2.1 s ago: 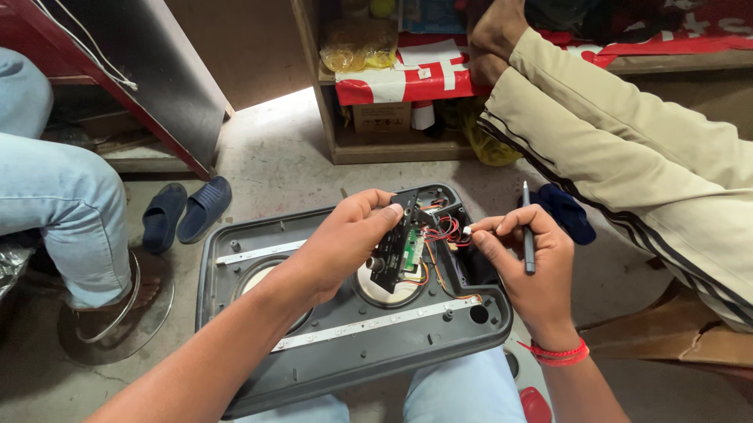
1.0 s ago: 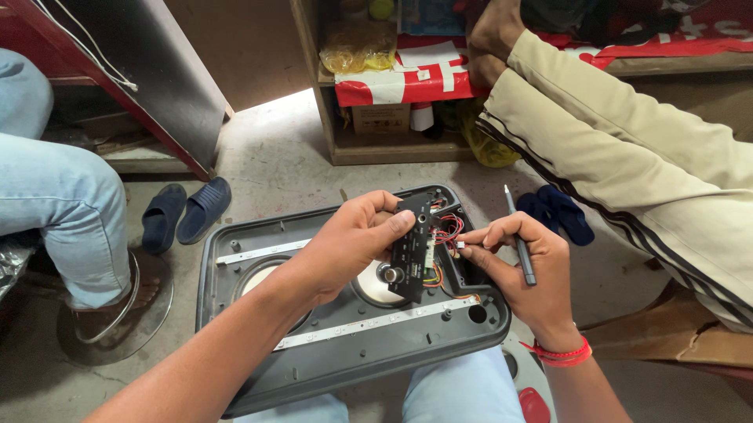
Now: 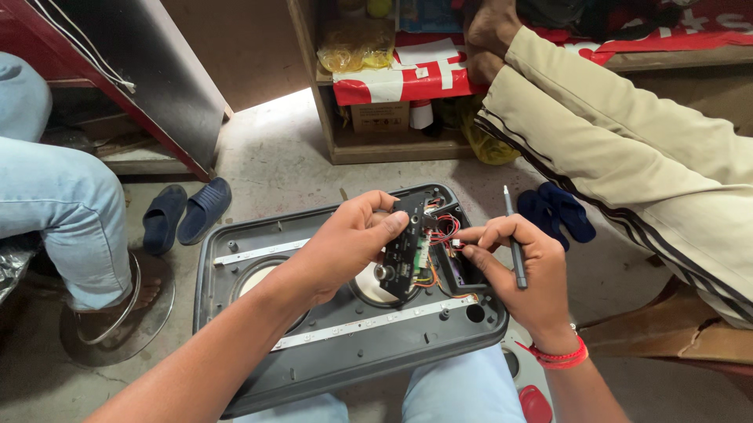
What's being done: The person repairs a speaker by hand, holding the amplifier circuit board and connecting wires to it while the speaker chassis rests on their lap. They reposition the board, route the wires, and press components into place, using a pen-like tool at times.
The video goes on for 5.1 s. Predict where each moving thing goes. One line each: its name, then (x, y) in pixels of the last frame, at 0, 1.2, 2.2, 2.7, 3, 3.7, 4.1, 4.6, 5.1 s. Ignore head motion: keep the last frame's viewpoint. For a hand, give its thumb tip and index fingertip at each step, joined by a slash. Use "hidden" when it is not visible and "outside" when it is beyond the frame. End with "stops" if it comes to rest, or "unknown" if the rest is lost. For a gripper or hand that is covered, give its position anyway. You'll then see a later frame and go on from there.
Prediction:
grey speaker chassis: (348, 301) (344, 301) (350, 305) (356, 315) (364, 314) (351, 308) stops
amplifier circuit board with black faceplate: (405, 247) (379, 258) (397, 254) (403, 285) (412, 279) (412, 275) (409, 272) (408, 271) (400, 270)
grey pen-like screwdriver: (514, 239) (517, 258) (527, 257) (565, 292) (563, 286) (564, 260) (546, 267) (555, 264) (560, 261)
red wire bundle with white connector: (445, 230) (472, 263) stops
left hand: (404, 217)/(408, 217) (381, 222)/(391, 225) (399, 218)/(407, 219) (406, 244)/(415, 243) (419, 244)/(431, 244) (423, 235)/(434, 237) (413, 230)/(422, 232) (413, 225)/(426, 227) (407, 226)/(421, 229)
right hand: (470, 249)/(482, 249) (490, 251)/(486, 248) (488, 266)/(493, 243) (514, 302)/(527, 277) (517, 296)/(524, 273) (510, 273)/(526, 241) (497, 286)/(516, 243) (500, 274)/(522, 243) (504, 272)/(526, 240)

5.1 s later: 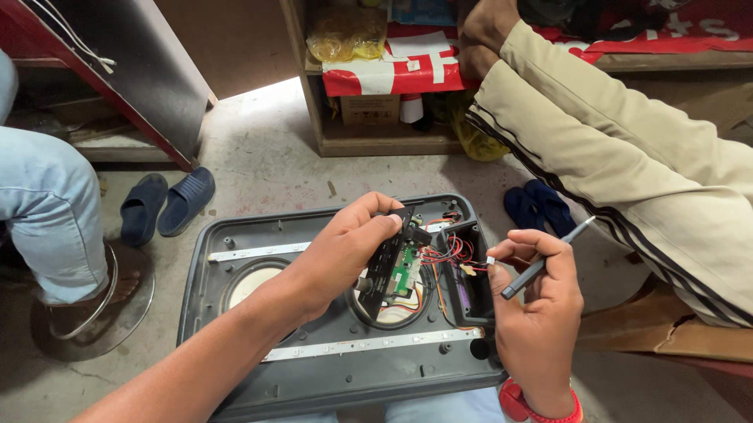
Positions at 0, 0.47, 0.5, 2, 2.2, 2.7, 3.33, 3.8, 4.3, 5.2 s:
amplifier circuit board with black faceplate: (388, 266) (387, 266) (387, 265) (415, 268) (422, 267) (420, 267) (406, 272) (401, 276) (398, 268) (405, 265)
grey pen-like screwdriver: (546, 258) (543, 259) (542, 259) (525, 264) (525, 266) (509, 267) (490, 270) (478, 261) stops
red wire bundle with white connector: (459, 254) (457, 257) (457, 257) (456, 249) (458, 249) (457, 246) (448, 246) (444, 247) (444, 244) (453, 240)
left hand: (397, 221)/(410, 224) (391, 225)/(404, 229) (392, 225)/(404, 230) (416, 254)/(416, 226) (424, 255)/(425, 224) (422, 257)/(427, 219) (407, 268)/(415, 223) (399, 275)/(413, 225) (397, 258)/(403, 231) (400, 259)/(414, 235)
right hand: (492, 269)/(514, 238) (492, 277)/(518, 233) (491, 279)/(518, 233) (470, 271)/(489, 244) (469, 269)/(487, 245) (459, 270)/(471, 257) (442, 273)/(453, 261) (429, 271)/(445, 260) (432, 275)/(446, 258) (431, 271)/(461, 271)

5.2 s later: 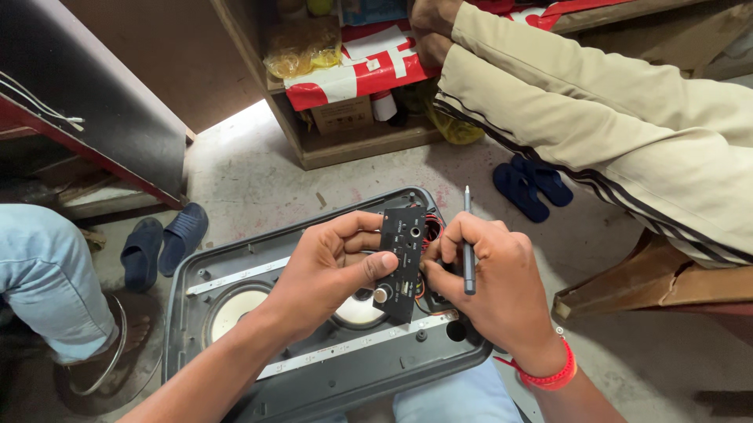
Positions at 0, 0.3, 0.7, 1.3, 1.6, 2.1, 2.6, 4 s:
grey speaker chassis: (322, 313) (322, 313) (322, 313) (322, 313) (322, 313) (322, 313) (347, 317) (333, 384)
amplifier circuit board with black faceplate: (399, 263) (399, 260) (390, 258) (389, 271) (398, 269) (445, 246) (503, 248) (583, 390)
grey pen-like screwdriver: (468, 241) (466, 242) (497, 231) (486, 224) (510, 232) (489, 212) (546, 217) (670, 356)
left hand: (392, 259)/(404, 232) (392, 255)/(402, 231) (386, 256)/(393, 235) (382, 270)/(384, 247) (386, 263)/(387, 240) (392, 253)/(422, 213) (404, 260)/(379, 191) (426, 355)/(387, 274)
right hand: (426, 264)/(455, 259) (426, 262)/(454, 260) (444, 243)/(461, 239) (440, 244)/(449, 221) (447, 245)/(464, 223) (438, 271)/(459, 183) (534, 267)/(516, 182) (650, 396)/(640, 355)

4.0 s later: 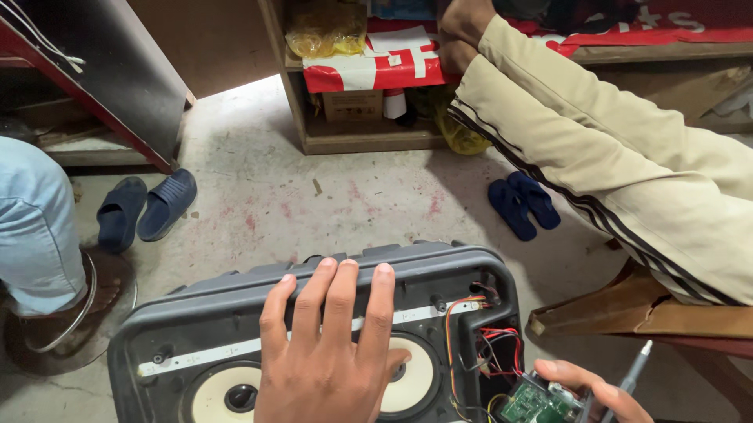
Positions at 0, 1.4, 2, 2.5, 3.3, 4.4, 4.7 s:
grey speaker chassis: (318, 370) (310, 298) (312, 302) (314, 305) (306, 310) (325, 311) (322, 312)
amplifier circuit board with black faceplate: (544, 405) (389, 239) (380, 251) (384, 260) (383, 273) (406, 285) (402, 284)
grey pen-like screwdriver: (628, 382) (548, 227) (489, 286) (495, 287) (485, 287) (509, 289) (506, 289)
left hand: (407, 353)/(383, 268) (380, 294)/(386, 183) (376, 312)/(392, 186) (377, 323)/(397, 200) (378, 336)/(390, 214) (408, 369)/(412, 220) (400, 365)/(407, 217)
right hand: (605, 417)/(601, 378) (523, 203)/(500, 197) (475, 276)/(459, 253) (454, 305)/(462, 256) (450, 309)/(459, 268) (475, 315)/(482, 271) (472, 314)/(479, 272)

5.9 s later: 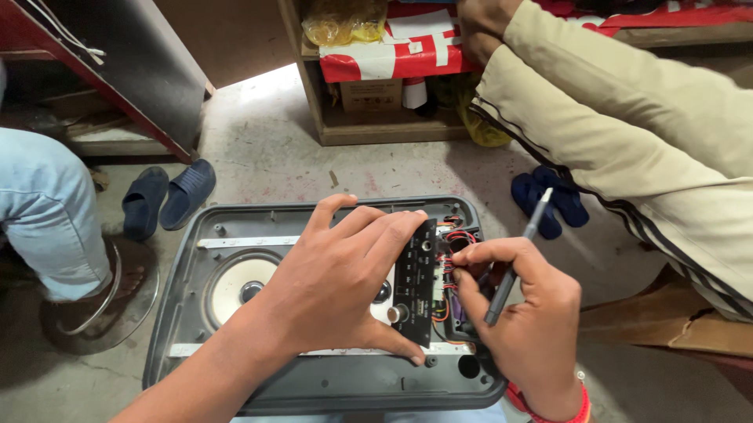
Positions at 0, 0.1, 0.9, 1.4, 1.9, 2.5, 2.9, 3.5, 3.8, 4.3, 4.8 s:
amplifier circuit board with black faceplate: (415, 282) (414, 283) (415, 285) (414, 284) (408, 281) (404, 282) (395, 282) (392, 281) (397, 280) (403, 280) (427, 281)
grey pen-like screwdriver: (518, 258) (515, 260) (530, 262) (548, 260) (528, 276) (512, 259) (526, 256) (518, 266) (517, 267) (524, 272) (496, 262)
red wire bundle with white connector: (455, 253) (455, 254) (459, 253) (457, 253) (453, 252) (450, 257) (456, 268) (450, 265) (448, 258) (456, 256) (456, 256)
left hand: (420, 369)/(415, 213) (418, 371)/(413, 215) (418, 372)/(412, 218) (415, 373)/(410, 218) (415, 369)/(402, 217) (417, 362)/(402, 219) (400, 365)/(391, 220) (395, 367)/(388, 217) (406, 368)/(395, 214) (409, 370)/(409, 206) (425, 372)/(432, 202)
right hand: (462, 269)/(473, 254) (462, 272)/(472, 257) (476, 270)/(490, 259) (477, 264)/(498, 252) (494, 282)/(500, 282) (465, 271)/(483, 266) (465, 269)/(489, 258) (464, 271)/(471, 256) (462, 265)/(471, 253) (468, 266)/(478, 250) (442, 299)/(463, 226)

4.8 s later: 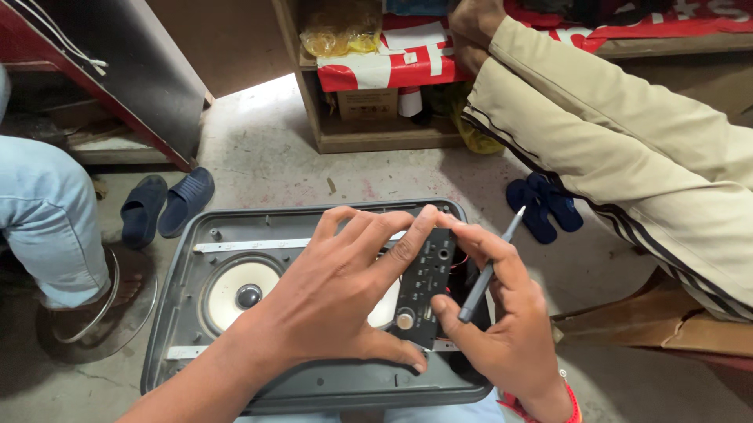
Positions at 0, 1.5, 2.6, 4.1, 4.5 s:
amplifier circuit board with black faceplate: (424, 286) (498, 286) (496, 285) (433, 262) (418, 262)
grey pen-like screwdriver: (491, 266) (561, 245) (555, 244) (571, 227) (546, 273)
left hand: (422, 376)/(428, 207) (473, 360)/(462, 238) (463, 353)/(440, 279) (433, 320)/(449, 209) (428, 318)/(432, 229)
right hand: (439, 303)/(458, 231) (517, 298)/(540, 202) (512, 296)/(536, 202) (571, 229)/(535, 191) (635, 255)/(534, 259)

